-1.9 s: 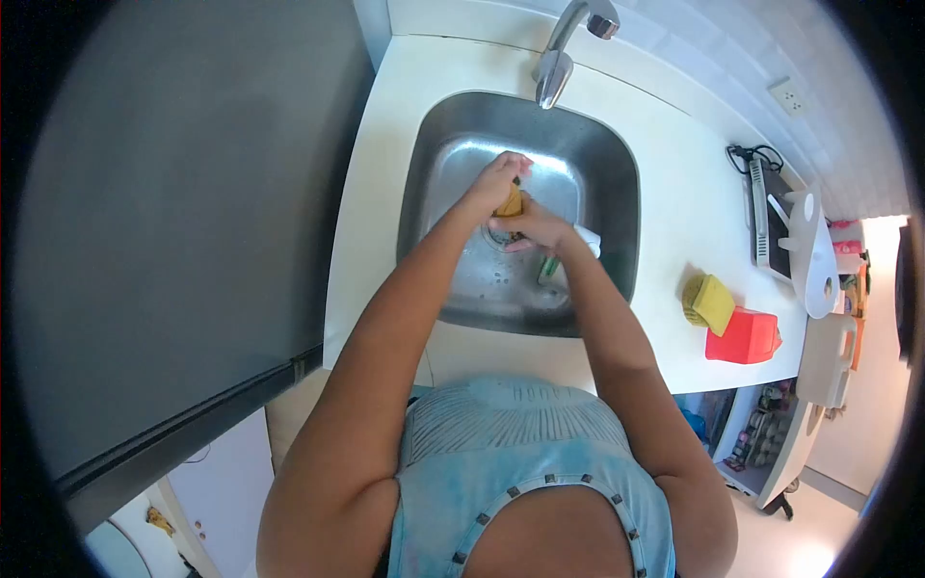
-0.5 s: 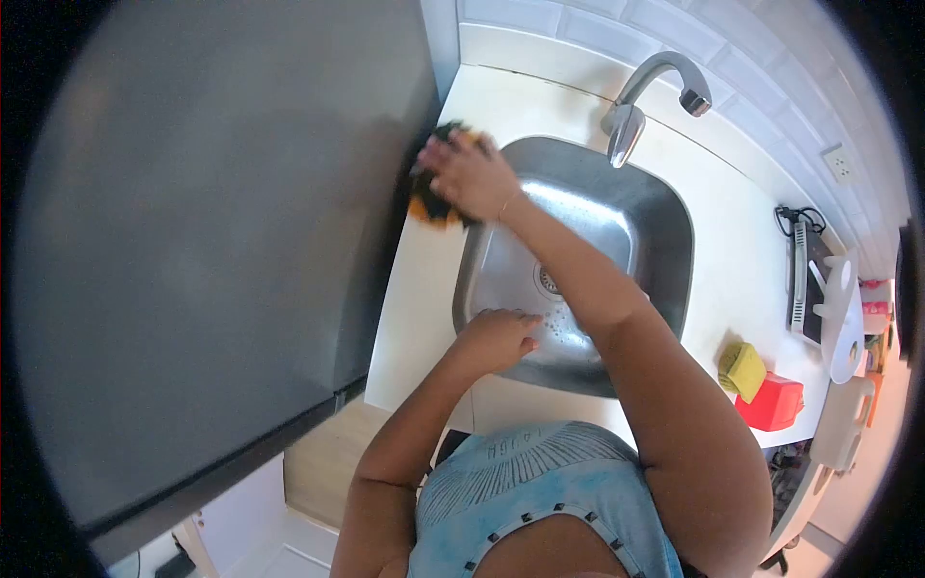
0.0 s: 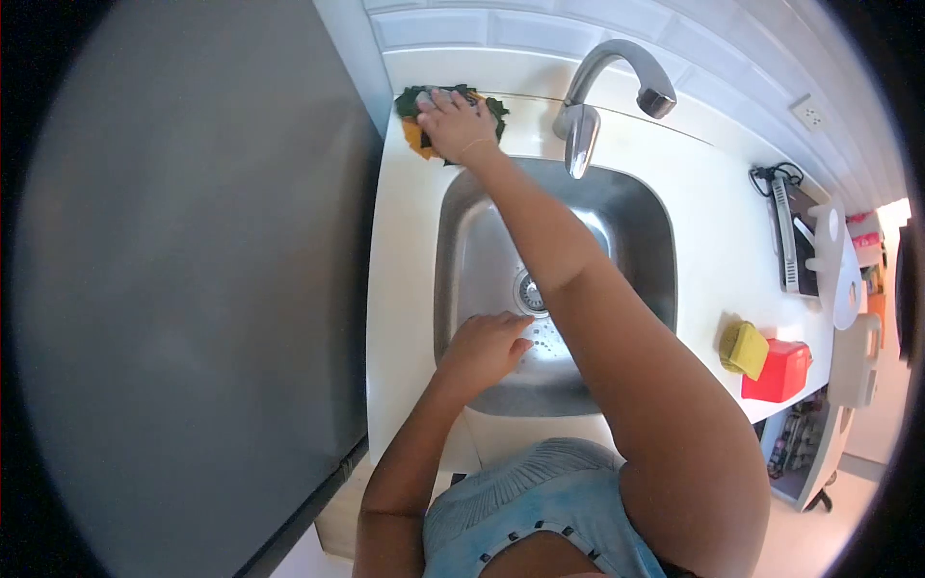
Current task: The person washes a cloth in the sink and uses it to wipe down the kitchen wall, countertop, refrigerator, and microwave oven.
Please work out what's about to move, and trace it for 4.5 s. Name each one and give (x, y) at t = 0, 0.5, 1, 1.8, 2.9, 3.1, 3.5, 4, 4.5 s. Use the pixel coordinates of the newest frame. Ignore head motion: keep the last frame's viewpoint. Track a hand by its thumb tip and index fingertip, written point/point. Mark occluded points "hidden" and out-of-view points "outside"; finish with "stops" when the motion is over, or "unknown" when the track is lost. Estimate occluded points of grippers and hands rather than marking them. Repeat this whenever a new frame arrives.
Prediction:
dark green and orange cloth: (445, 123) (518, 124) (539, 144) (511, 129) (602, 191) (596, 149) (535, 117) (584, 127) (654, 109)
left hand: (525, 340)/(530, 317) (534, 348)/(544, 332) (532, 352)/(544, 332) (530, 345)/(542, 325) (541, 351)/(548, 334) (547, 354)/(554, 336) (553, 353)/(558, 336) stops
right hand: (423, 119)/(425, 97) (514, 117)/(522, 119) (526, 160)/(533, 155) (506, 141)/(511, 125) (612, 177)/(598, 159) (591, 165)/(581, 146) (526, 127)/(530, 107) (582, 136)/(571, 117) (661, 53)/(629, 69)

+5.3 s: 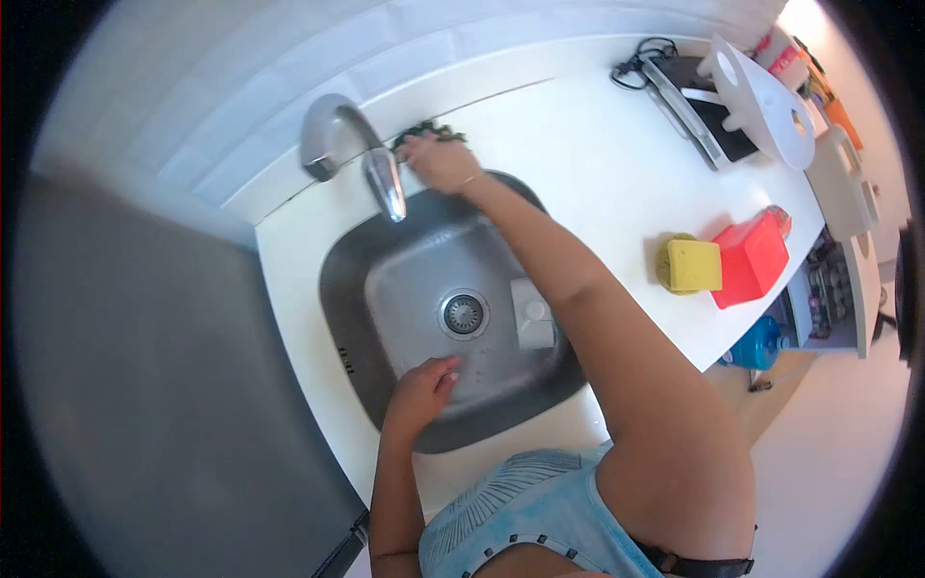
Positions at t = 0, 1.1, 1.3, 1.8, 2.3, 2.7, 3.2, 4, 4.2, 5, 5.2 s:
dark green and orange cloth: (429, 142) (678, 162) (680, 179) (631, 98) (554, 119) (585, 119) (480, 240) (413, 284) (409, 274) (446, 282) (435, 281)
left hand: (453, 373)/(455, 358) (498, 365)/(505, 347) (507, 356)/(510, 339) (504, 347)/(502, 337) (501, 341)/(499, 329) (480, 380)/(476, 367) (487, 376)/(482, 361) (400, 270)/(405, 254) (426, 263)/(419, 257) (428, 230)/(429, 221) (394, 228)/(408, 223)
right hand: (411, 151)/(402, 146) (683, 130)/(674, 121) (670, 155)/(674, 143) (621, 79)/(625, 72) (536, 123)/(521, 110) (586, 112)/(562, 96) (478, 208)/(458, 216) (384, 252)/(372, 240) (375, 196)/(368, 223) (372, 247)/(369, 248) (373, 250)/(374, 255)

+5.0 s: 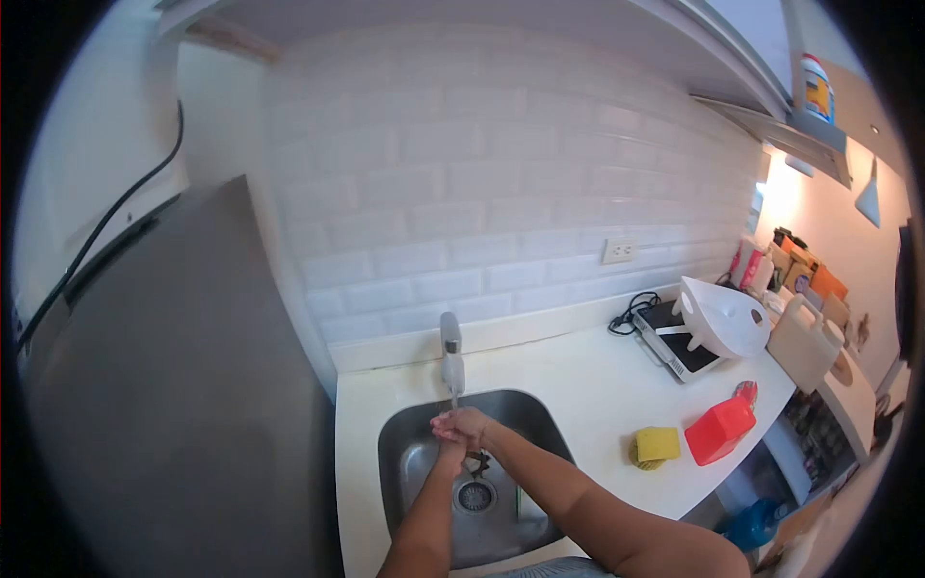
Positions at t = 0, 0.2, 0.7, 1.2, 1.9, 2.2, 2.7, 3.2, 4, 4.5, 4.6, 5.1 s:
dark green and orange cloth: (474, 458) (466, 456) (479, 448) (464, 441) (472, 457) (475, 469) (475, 490) (457, 493) (497, 501) (503, 524) stops
left hand: (471, 419)/(472, 415) (448, 412)/(458, 413) (460, 424)/(459, 412) (464, 421)/(461, 414) (481, 433)/(483, 444) (494, 438)/(493, 446) (480, 451)/(476, 462) (434, 456)/(457, 461) (475, 474)/(499, 480) (492, 494)/(505, 509) stops
right hand: (436, 414)/(433, 415) (438, 415)/(436, 420) (448, 407)/(442, 409) (455, 385)/(450, 399) (450, 469)/(452, 465) (452, 475)/(454, 478) (456, 493)/(455, 488) (471, 477)/(468, 478) (510, 446)/(523, 461) (508, 454)/(525, 459) stops

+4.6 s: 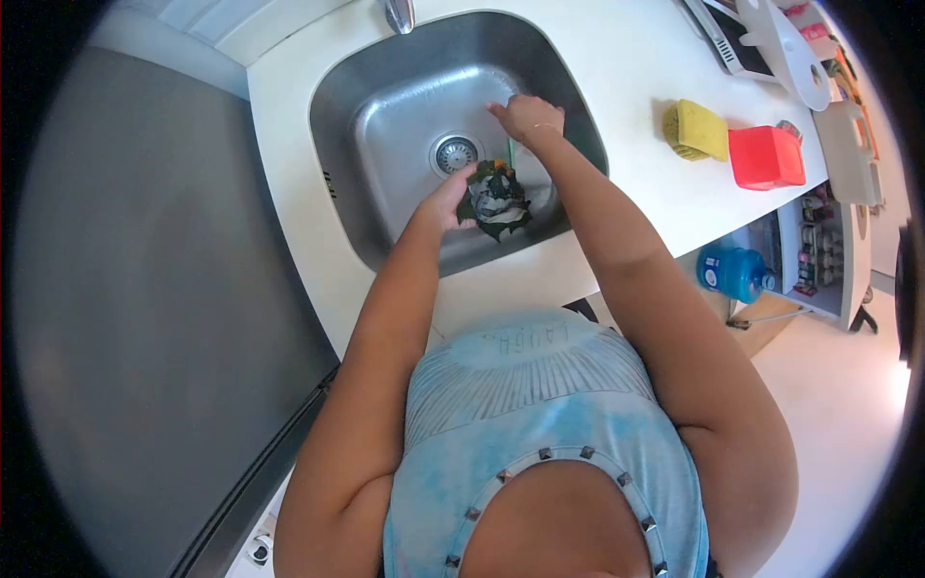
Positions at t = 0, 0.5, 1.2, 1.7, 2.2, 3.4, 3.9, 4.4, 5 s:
dark green and orange cloth: (494, 199) (498, 200) (479, 152) (435, 100) (445, 92) (434, 94) (425, 102) (414, 125) (411, 120)
chrome faucet lever: (400, 14) (400, 14) (400, 14) (394, 3) (392, 3) outside stops
left hand: (477, 158)/(496, 178) (485, 158)/(503, 177) (470, 125)/(481, 128) (414, 74)/(431, 75) (407, 59)/(432, 53) (397, 56)/(418, 51) (400, 46)/(423, 59) (459, 79)/(460, 81) (442, 67)/(438, 94)
right hand: (493, 102)/(513, 107) (490, 101)/(514, 104) (498, 106)/(515, 106) (400, 4)/(393, 20) (394, 10)/(392, 20) (383, 12)/(382, 24) (435, 50)/(400, 89) (388, 123)/(388, 121) (401, 132)/(407, 134)

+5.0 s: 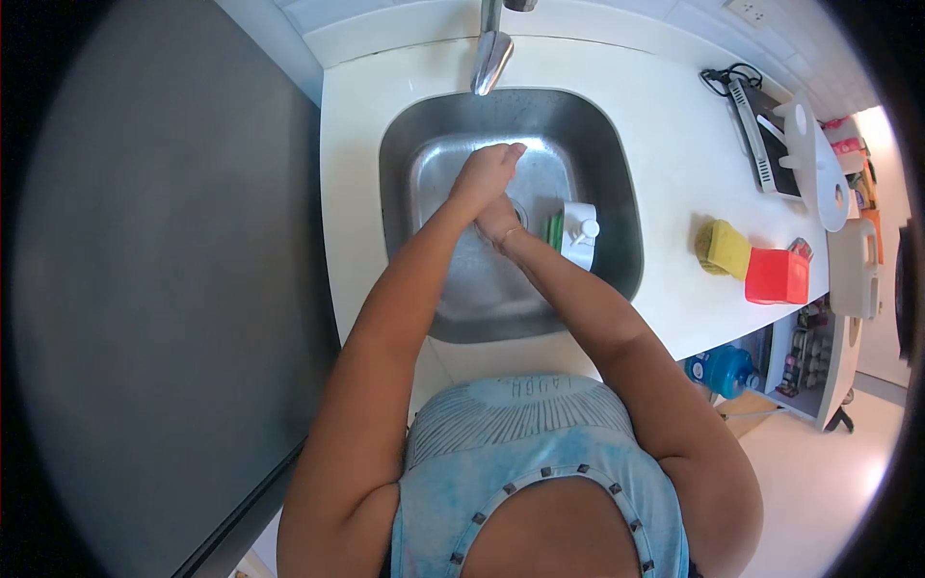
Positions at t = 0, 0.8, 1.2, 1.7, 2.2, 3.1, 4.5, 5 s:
dark green and orange cloth: (486, 189) (483, 182) (520, 206) outside hidden hidden outside (322, 11)
left hand: (524, 142)/(511, 165) (471, 145)/(472, 119) (498, 172)/(502, 151) (501, 253)/(498, 241) (506, 209)/(509, 195) (488, 185)/(487, 180) (449, 212)/(450, 212) (456, 207)/(457, 205)
right hand: (465, 191)/(467, 193) (498, 175)/(489, 185) (545, 165)/(522, 164) unknown

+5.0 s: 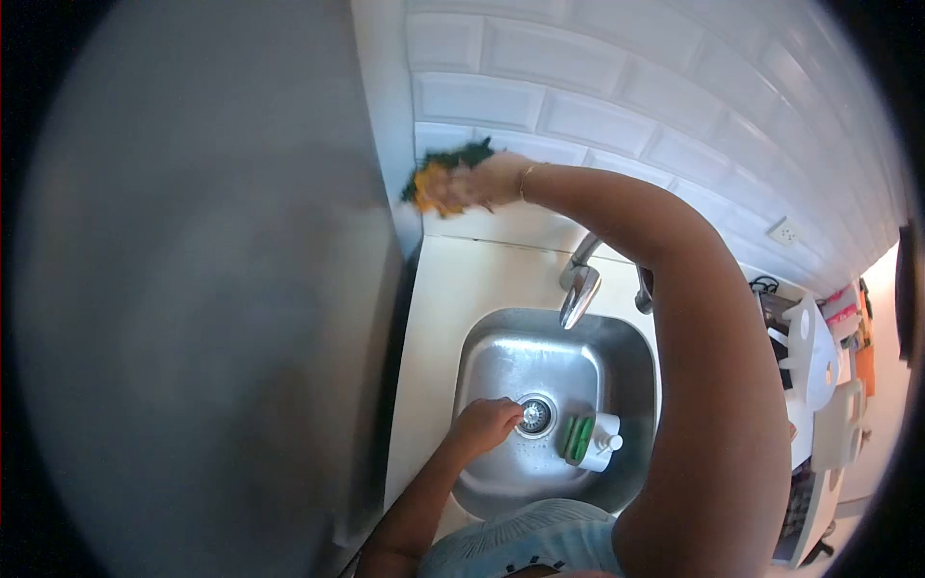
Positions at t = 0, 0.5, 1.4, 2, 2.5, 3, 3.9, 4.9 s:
dark green and orange cloth: (447, 178) (500, 155) (628, 115) (640, 183) (689, 201) (798, 123) (814, 95) (863, 200)
left hand: (520, 415)/(520, 412) (532, 415)/(534, 412) (564, 436)/(562, 430) (592, 429)/(591, 425) (618, 422)/(620, 416) (639, 392)/(647, 373) (608, 387)/(602, 372) (683, 405)/(682, 395)
right hand: (471, 198)/(444, 193) outside (616, 139)/(611, 111) (631, 194)/(628, 175) (668, 216)/(682, 188) (781, 117)/(799, 118) (805, 91)/(809, 81) (862, 180)/(875, 182)

